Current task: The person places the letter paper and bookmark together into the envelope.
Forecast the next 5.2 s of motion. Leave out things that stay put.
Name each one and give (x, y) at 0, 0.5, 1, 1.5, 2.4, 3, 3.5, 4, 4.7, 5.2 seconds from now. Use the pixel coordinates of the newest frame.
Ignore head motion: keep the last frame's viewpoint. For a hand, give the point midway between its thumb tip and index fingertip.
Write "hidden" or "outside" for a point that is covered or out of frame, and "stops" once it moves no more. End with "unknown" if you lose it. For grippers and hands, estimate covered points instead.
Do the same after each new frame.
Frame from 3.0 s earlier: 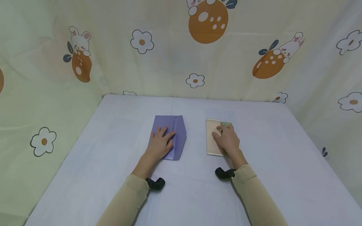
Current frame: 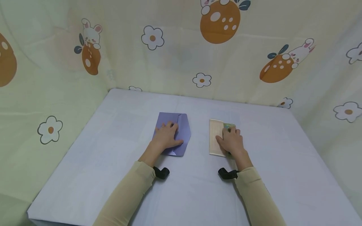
folded cream letter paper: (217, 137) (217, 137) (217, 137) (217, 137) (215, 137) (215, 137) (215, 136) (228, 134) (220, 136) (221, 135)
green and blue bookmark: (230, 137) (230, 139) (231, 139) (231, 140) (234, 144) (235, 144) (235, 143) (247, 144) stops

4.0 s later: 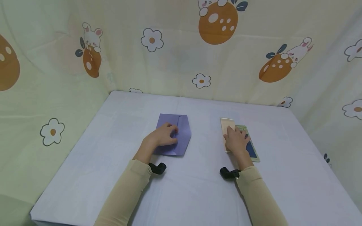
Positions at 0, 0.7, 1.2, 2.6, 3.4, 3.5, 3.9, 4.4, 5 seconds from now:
folded cream letter paper: (228, 134) (221, 136) (221, 135) (228, 134) (226, 122) (226, 121) (217, 119) (210, 121) (196, 129)
right hand: (231, 130) (224, 132) (228, 135) (240, 128) (238, 120) (238, 119) (229, 117) (219, 120) (207, 126)

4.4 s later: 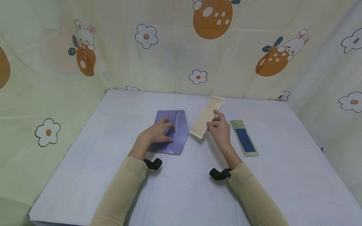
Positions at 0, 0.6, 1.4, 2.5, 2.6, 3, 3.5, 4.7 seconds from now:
folded cream letter paper: (207, 117) (194, 125) (196, 122) (178, 131) stops
right hand: (216, 116) (204, 123) (204, 124) (186, 136) (185, 137) (185, 142) (183, 145) (182, 149)

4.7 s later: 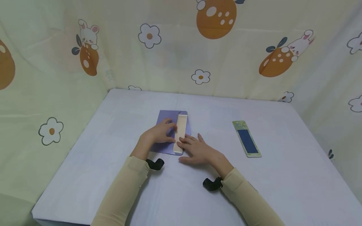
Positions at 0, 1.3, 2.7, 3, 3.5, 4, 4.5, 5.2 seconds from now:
right hand: (184, 149) (183, 149) (183, 143) (183, 139) (184, 138) (188, 137) (188, 138) (184, 138)

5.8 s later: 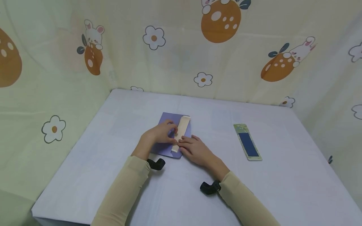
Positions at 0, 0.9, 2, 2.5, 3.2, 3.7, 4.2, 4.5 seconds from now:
right hand: (185, 145) (186, 142) (186, 142) (186, 142) (248, 129) (250, 137) (250, 135) (251, 133)

